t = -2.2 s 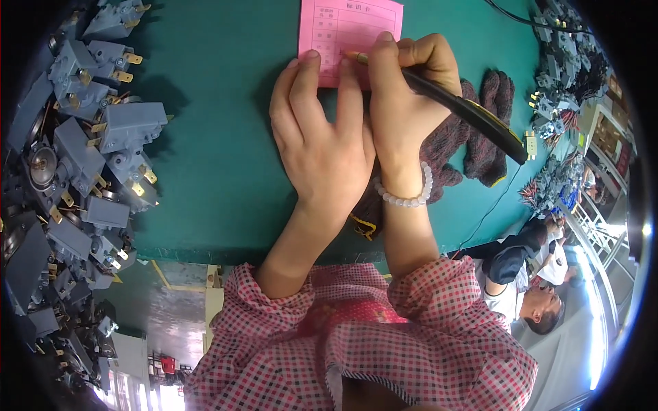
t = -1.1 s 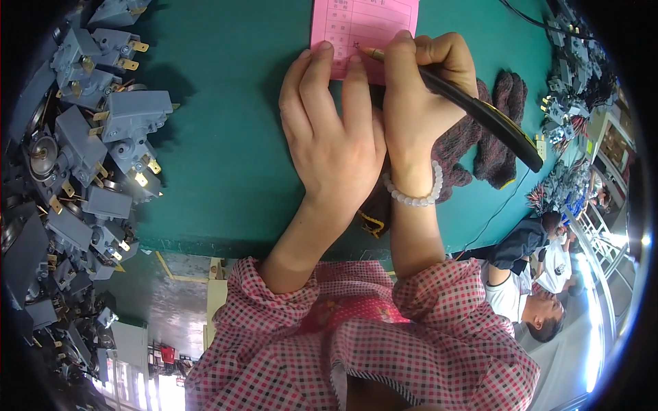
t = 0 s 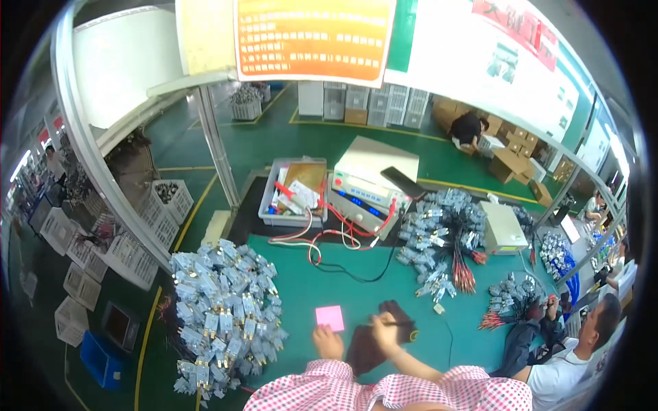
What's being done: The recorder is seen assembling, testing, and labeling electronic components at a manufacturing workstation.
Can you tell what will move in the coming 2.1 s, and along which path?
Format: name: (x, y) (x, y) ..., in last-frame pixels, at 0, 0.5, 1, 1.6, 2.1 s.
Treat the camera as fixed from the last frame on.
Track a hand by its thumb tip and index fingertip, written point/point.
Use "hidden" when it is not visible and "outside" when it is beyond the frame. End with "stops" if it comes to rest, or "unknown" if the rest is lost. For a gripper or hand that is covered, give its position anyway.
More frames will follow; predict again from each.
black and gold pen: (396, 324) (408, 345) hidden hidden (377, 335)
left hand: (335, 335)/(326, 326) (332, 328)/(325, 319) (329, 323)/(326, 320) (328, 320)/(327, 321) (323, 333)/(319, 322)
right hand: (374, 316)/(376, 321) (409, 341)/(412, 340) (413, 347)/(414, 346) (417, 346)/(419, 345) (364, 319)/(366, 318)

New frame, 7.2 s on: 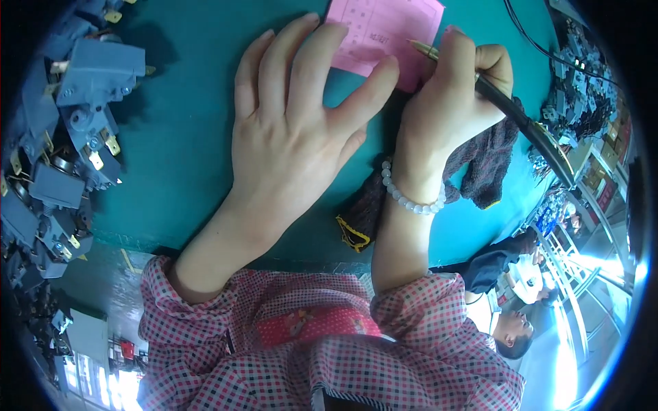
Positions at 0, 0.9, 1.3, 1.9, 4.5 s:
black and gold pen: (502, 103) (491, 96) (494, 99) (494, 102) (513, 68)
right hand: (453, 25)/(455, 66) (430, 23)/(435, 62) (428, 28)/(436, 64) (436, 35)/(442, 69) outside/(457, 33)

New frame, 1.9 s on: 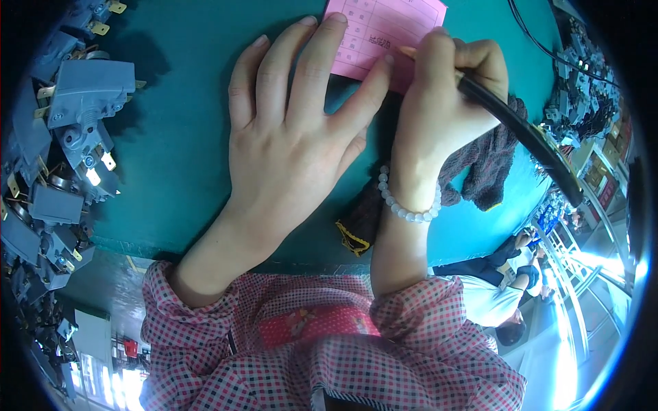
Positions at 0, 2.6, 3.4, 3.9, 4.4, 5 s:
black and gold pen: (498, 108) (518, 73) (514, 82) (512, 89) (511, 98) (507, 102)
left hand: (351, 116)/(385, 73) (351, 75)/(394, 35) (349, 88)/(393, 48) (352, 91)/(395, 52) (349, 99)/(392, 58) (350, 106)/(393, 65)
right hand: (438, 36)/(443, 72) outside/(459, 35) (440, 8)/(458, 44) (439, 17)/(455, 52) (442, 25)/(455, 60) (436, 30)/(451, 65)

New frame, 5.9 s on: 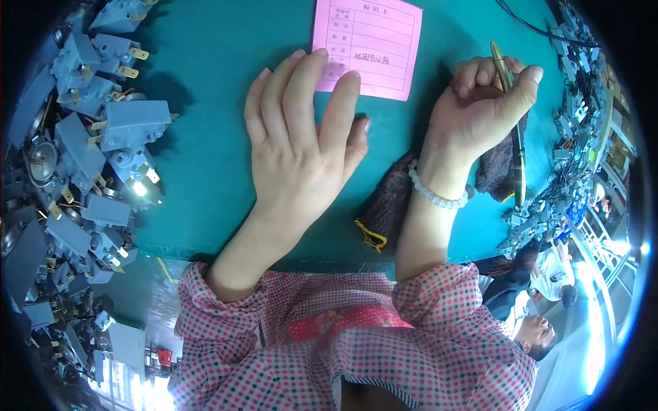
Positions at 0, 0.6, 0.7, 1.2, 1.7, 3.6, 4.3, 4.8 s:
black and gold pen: (515, 121) (493, 86) (481, 79) (478, 72) (476, 75) (484, 245) (425, 302) (518, 362)
left hand: (351, 117)/(350, 73) (353, 118)/(353, 83) (353, 119)/(356, 85) (354, 125)/(368, 80) (317, 49)/(346, 39) (378, 139)/(393, 88) (388, 187)/(420, 160) (506, 239)/(566, 201)
right hand: (535, 72)/(508, 69) (437, 17)/(458, 58) (422, 17)/(444, 56) (415, 20)/(435, 54) (415, 21)/(436, 52) (498, 192)/(485, 195) (440, 288)/(448, 283) (527, 361)/(531, 355)

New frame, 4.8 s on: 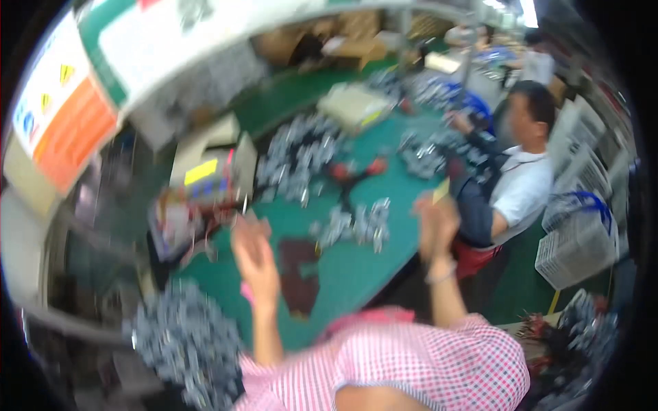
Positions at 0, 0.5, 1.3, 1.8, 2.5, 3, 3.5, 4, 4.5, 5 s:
pink paper label card: (248, 293) (248, 293) (248, 293) (248, 293) (248, 293) (248, 293) (248, 293) (252, 277) (256, 273) (289, 310)
black and gold pen: (436, 216) hidden hidden hidden hidden hidden hidden (483, 285) (464, 267) (425, 305)
left hand: (279, 269)/(262, 255) outside outside (139, 404)/(130, 395) outside outside (221, 236)/(218, 225) (257, 284)/(254, 275) (244, 282)/(239, 277) (272, 334)/(268, 323)
right hand: (430, 205)/(428, 200) (509, 197)/(494, 175) (415, 178)/(416, 168) (462, 191)/(461, 179) (457, 151)/(447, 141) (530, 142)/(520, 133) (571, 210)/(563, 191) (482, 259)/(483, 253) (458, 241)/(458, 236) (406, 293)/(401, 286)

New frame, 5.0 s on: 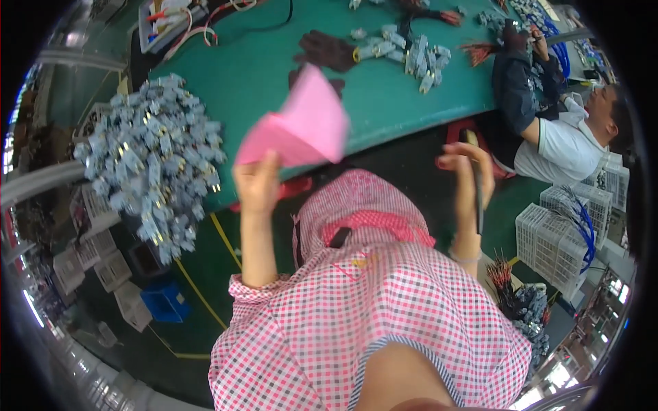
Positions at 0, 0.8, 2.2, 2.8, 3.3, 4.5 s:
pink paper label card: (298, 125) (439, 306) (438, 253) (443, 239) (433, 303) (464, 262)
black and gold pen: (477, 185) (451, 317) (442, 265) (452, 256) (418, 295) (468, 269)
grey component with black red-tipped wire: hidden hidden (434, 119) (457, 135) (425, 298) hidden
left hand: (270, 153)/(268, 137) (433, 310)/(434, 289) (431, 128)/(438, 122) (452, 142)/(454, 140) (413, 356)/(424, 352) (403, 121)/(403, 123)
right hand: (462, 158)/(458, 147) (436, 312)/(445, 297) (446, 256)/(448, 256) (449, 243)/(451, 239) (414, 286)/(425, 281) (468, 263)/(471, 259)

